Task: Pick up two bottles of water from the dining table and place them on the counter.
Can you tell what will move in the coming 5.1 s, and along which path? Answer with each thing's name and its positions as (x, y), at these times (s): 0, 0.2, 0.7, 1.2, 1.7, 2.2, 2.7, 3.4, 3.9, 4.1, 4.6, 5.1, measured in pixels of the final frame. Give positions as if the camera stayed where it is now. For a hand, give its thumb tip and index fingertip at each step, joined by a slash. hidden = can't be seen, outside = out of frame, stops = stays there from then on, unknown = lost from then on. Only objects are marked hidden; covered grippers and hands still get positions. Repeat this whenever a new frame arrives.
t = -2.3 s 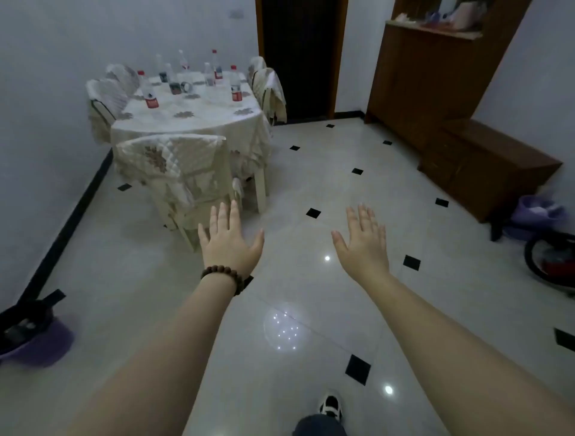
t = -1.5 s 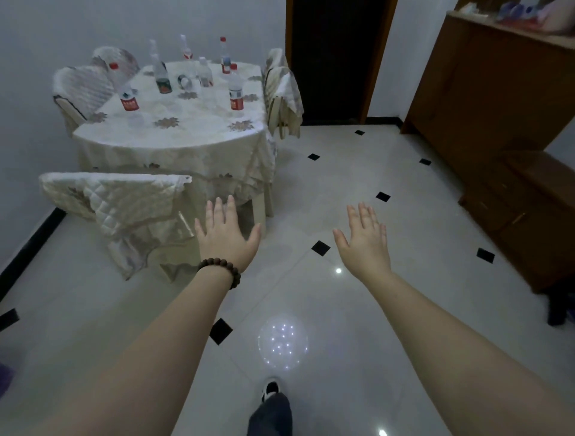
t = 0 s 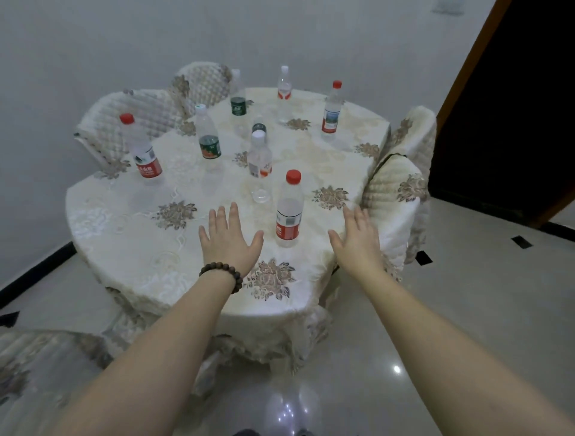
red-capped bottle with red and white label: (289, 210) (289, 210) (290, 206) (299, 181) (328, 170) (424, 163) outside hidden hidden hidden hidden hidden
white-capped bottle with white and orange label: (261, 167) (261, 167) (261, 167) (259, 162) (274, 152) (360, 122) (526, 246) hidden hidden hidden hidden hidden
left hand: (259, 228)/(230, 201) (255, 217)/(227, 193) (250, 188)/(228, 166) (271, 170)/(247, 150) (283, 159)/(271, 149) (373, 128)/(362, 115) (547, 267)/(548, 227) unknown
right hand: (332, 227)/(348, 204) (311, 220)/(332, 197) (274, 211)/(299, 191) (285, 185)/(304, 169) (311, 173)/(336, 159) (398, 161)/(436, 155) (545, 338)/outside unknown

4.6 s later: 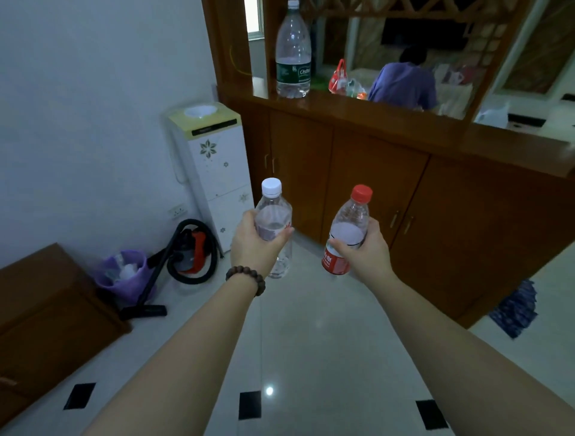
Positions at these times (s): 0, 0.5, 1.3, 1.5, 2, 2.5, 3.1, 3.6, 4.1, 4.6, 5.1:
red-capped bottle with red and white label: (347, 231) (328, 170) (327, 79) (326, 72) (325, 70) (325, 70) (325, 71) (325, 71) (325, 71) hidden hidden
white-capped bottle with white and orange label: (274, 227) (278, 159) (294, 74) (296, 67) (306, 68) (308, 71) (308, 72) (308, 72) (308, 72) hidden hidden
left hand: (293, 226)/(269, 213) (291, 157)/(275, 149) (302, 73)/(289, 67) (303, 66)/(292, 61) (312, 69)/(303, 64) (313, 69)/(305, 68) (303, 77)/(293, 74) (319, 93)/(316, 84) (344, 127)/(353, 117) (354, 197)/(382, 190) (300, 354)/(349, 376)
right hand: (329, 239)/(355, 217) (316, 172)/(336, 158) (319, 81)/(333, 72) (318, 74)/(332, 65) (317, 72)/(331, 63) (318, 71)/(331, 65) (321, 71)/(338, 67) (331, 93)/(344, 89) (351, 134)/(370, 137) (344, 226)/(361, 245) (245, 393)/outside

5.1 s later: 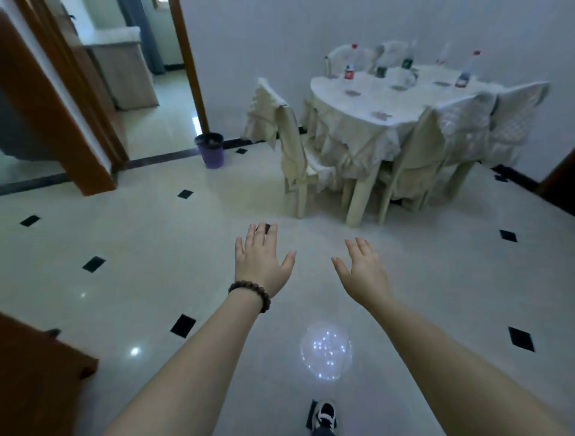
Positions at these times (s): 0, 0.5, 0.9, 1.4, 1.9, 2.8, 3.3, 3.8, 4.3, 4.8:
red-capped bottle with red and white label: (350, 63) (350, 63) (350, 63) (350, 63) (350, 63) (350, 63) (350, 60) (353, 62) (356, 62) (364, 59)
left hand: (292, 247)/(271, 219) (351, 172)/(336, 151) (336, 150)/(323, 136) (323, 106)/(315, 96) (331, 93)/(325, 85) (349, 69)/(343, 65) (354, 62)/(342, 56) (358, 61)/(352, 56) (362, 62)/(355, 56) (370, 58)/(362, 53)
right hand: (335, 256)/(349, 239) (397, 189)/(407, 182) (374, 158)/(382, 154) (356, 116)/(365, 114) (360, 98)/(368, 96) (372, 74)/(378, 74) (373, 73)/(379, 73) (375, 70)/(389, 67) (375, 65)/(386, 63) (384, 61)/(395, 59)

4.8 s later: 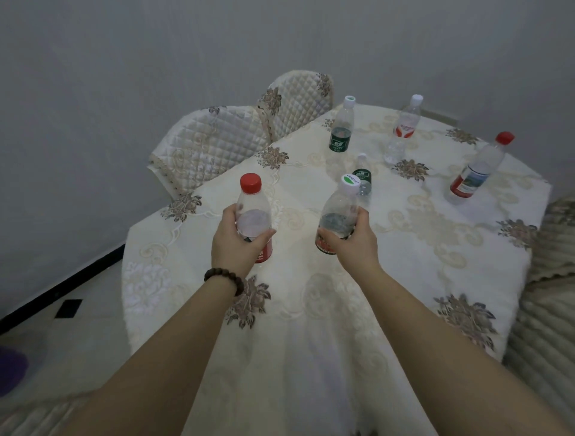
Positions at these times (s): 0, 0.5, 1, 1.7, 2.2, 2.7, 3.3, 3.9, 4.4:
red-capped bottle with red and white label: (254, 218) (295, 301) outside hidden hidden hidden hidden hidden hidden
white-capped bottle with green and orange label: (338, 218) (386, 326) outside hidden hidden hidden hidden hidden hidden
left hand: (273, 229)/(244, 206) (317, 326)/(283, 286) outside unknown
right hand: (320, 229)/(346, 207) (360, 337)/(400, 309) outside unknown

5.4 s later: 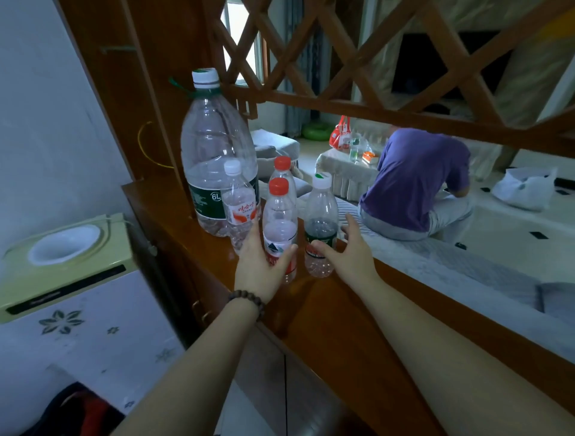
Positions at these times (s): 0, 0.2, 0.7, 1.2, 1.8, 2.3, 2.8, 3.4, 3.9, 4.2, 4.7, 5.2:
left hand: (297, 243)/(263, 214) (283, 253)/(248, 231) (211, 348)/(163, 327) outside unknown
right hand: (312, 241)/(346, 211) (324, 254)/(352, 229) (254, 339)/(262, 296) outside unknown

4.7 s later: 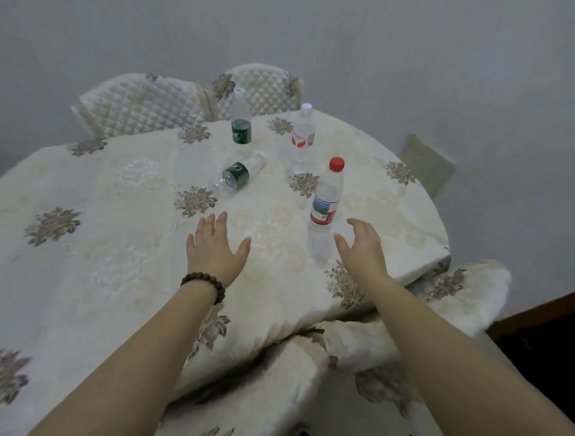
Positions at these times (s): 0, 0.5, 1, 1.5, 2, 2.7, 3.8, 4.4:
white-capped bottle with dark green label: (239, 174) (239, 174) (243, 169) (246, 170) (206, 173) outside hidden hidden
red-capped bottle with blue picture label: (327, 195) (327, 196) (318, 184) (314, 182) (285, 192) (6, 286) hidden hidden
left hand: (245, 235)/(220, 210) (253, 207)/(229, 187) (254, 174)/(231, 153) (253, 175)/(235, 170) (225, 186)/(194, 175) outside unknown
right hand: (337, 232)/(350, 218) (316, 195)/(351, 176) (306, 185)/(321, 169) (302, 182)/(316, 167) (272, 195)/(288, 176) outside unknown

